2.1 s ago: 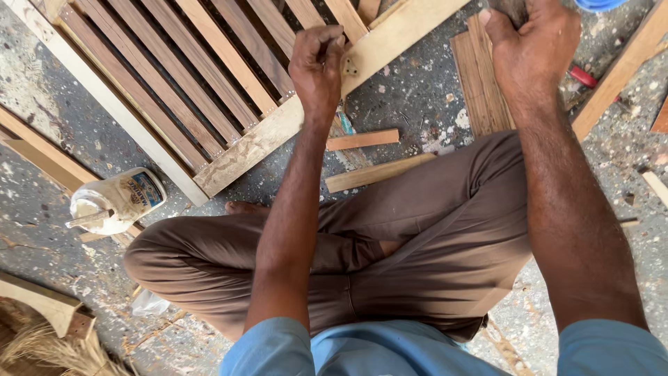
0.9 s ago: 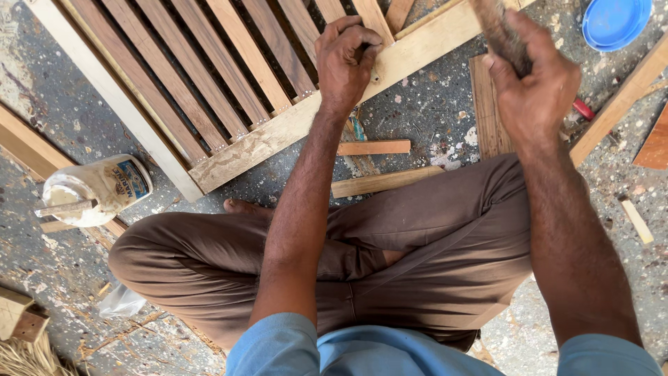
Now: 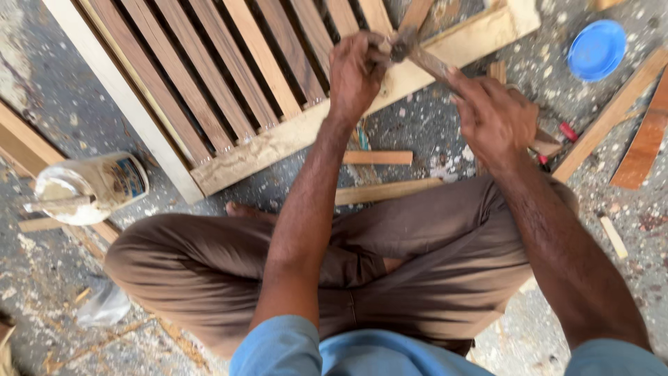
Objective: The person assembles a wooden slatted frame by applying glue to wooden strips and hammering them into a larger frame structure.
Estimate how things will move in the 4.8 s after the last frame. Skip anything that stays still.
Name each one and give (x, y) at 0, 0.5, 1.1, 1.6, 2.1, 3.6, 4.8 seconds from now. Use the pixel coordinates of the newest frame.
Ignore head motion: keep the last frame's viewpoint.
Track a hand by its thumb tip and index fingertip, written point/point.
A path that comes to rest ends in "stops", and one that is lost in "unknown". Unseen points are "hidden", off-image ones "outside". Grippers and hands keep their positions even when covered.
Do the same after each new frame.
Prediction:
wooden-handled hammer: (457, 84) (462, 87) (448, 95) (453, 86) (451, 83) (456, 80) (474, 78)
left hand: (384, 60)/(380, 44) (360, 58)/(374, 35) (368, 60)/(371, 23) (365, 56)/(371, 17) (369, 51)/(375, 15) (375, 56)/(378, 17) (380, 51)/(385, 13)
right hand: (455, 93)/(454, 75) (462, 101)/(462, 82) (450, 102)/(448, 88) (459, 97)/(450, 80) (457, 97)/(452, 81) (463, 100)/(458, 77) (475, 97)/(475, 77)

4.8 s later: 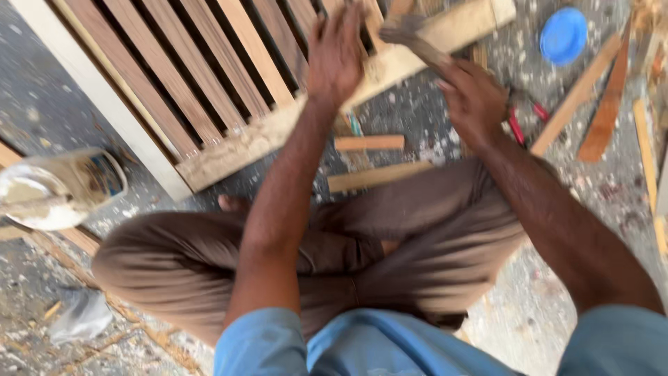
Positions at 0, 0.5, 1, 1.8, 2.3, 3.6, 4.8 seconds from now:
wooden-handled hammer: (441, 64) (439, 66) (434, 65) (431, 76) (473, 51) (462, 51) (466, 45)
left hand: (354, 42)/(358, 5) (358, 38)/outside (359, 50)/(358, 11) (355, 54)/(356, 19) (390, 113)/(393, 114) (368, 54)/(368, 45) (371, 50)/(372, 49)
right hand: (442, 82)/(443, 62) (442, 80)/(440, 58) (443, 91)/(439, 64) (434, 93)/(434, 72) (463, 55)/(482, 32) (450, 55)/(466, 35) (456, 55)/(472, 29)

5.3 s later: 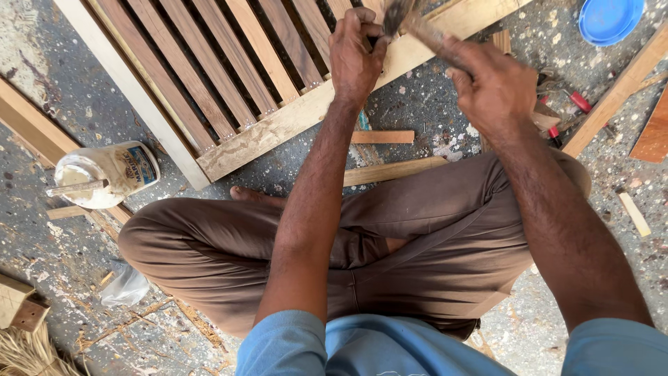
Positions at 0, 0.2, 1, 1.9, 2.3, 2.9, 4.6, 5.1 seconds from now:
wooden-handled hammer: (452, 55) (456, 53) (441, 57) (430, 42) (446, 36) (442, 33) (407, 41) (418, 58)
left hand: (385, 35)/(373, 17) (385, 35)/(371, 18) (355, 30)/outside (354, 21)/outside (362, 25)/outside (363, 25)/outside (357, 22)/(356, 3) (351, 27)/outside
right hand: (451, 66)/(452, 41) (451, 68)/(453, 41) (445, 68)/(443, 46) (445, 60)/(444, 31) (451, 59)/(447, 24) (451, 58)/(452, 31) (442, 49)/(425, 33) (442, 67)/(433, 39)

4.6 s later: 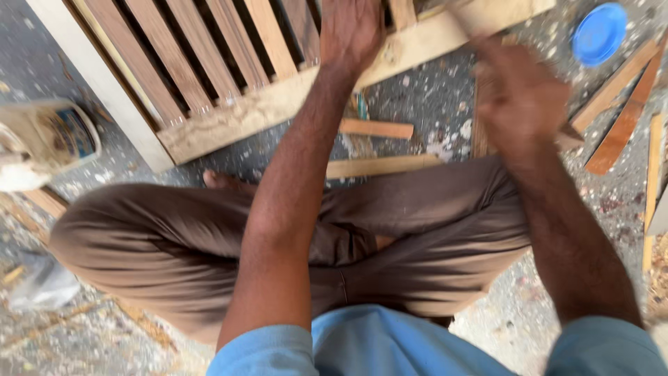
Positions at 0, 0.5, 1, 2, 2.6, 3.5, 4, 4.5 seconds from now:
wooden-handled hammer: (483, 48) (477, 66) (470, 75) (565, 19) (591, 18) outside stops
short orange wooden spacer strip: (376, 128) (376, 128) (376, 128) outside (385, 77) (391, 71) stops
right hand: (484, 61)/(475, 43) (474, 79)/(472, 50) (464, 87)/(468, 55) (537, 29)/(563, 4) (560, 15)/outside outside unknown

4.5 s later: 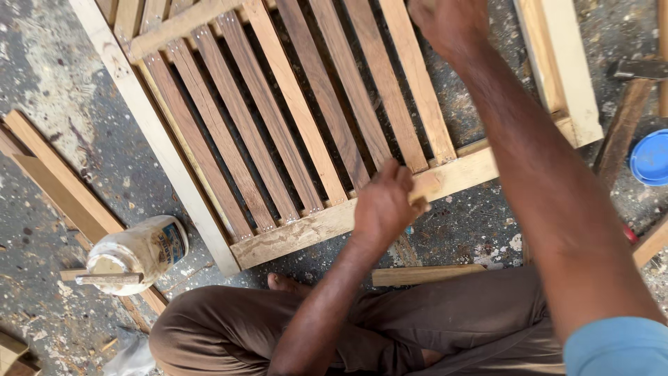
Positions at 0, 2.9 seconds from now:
wooden-handled hammer: (625, 120) (501, 132)
left hand: (417, 195)/(405, 180) outside

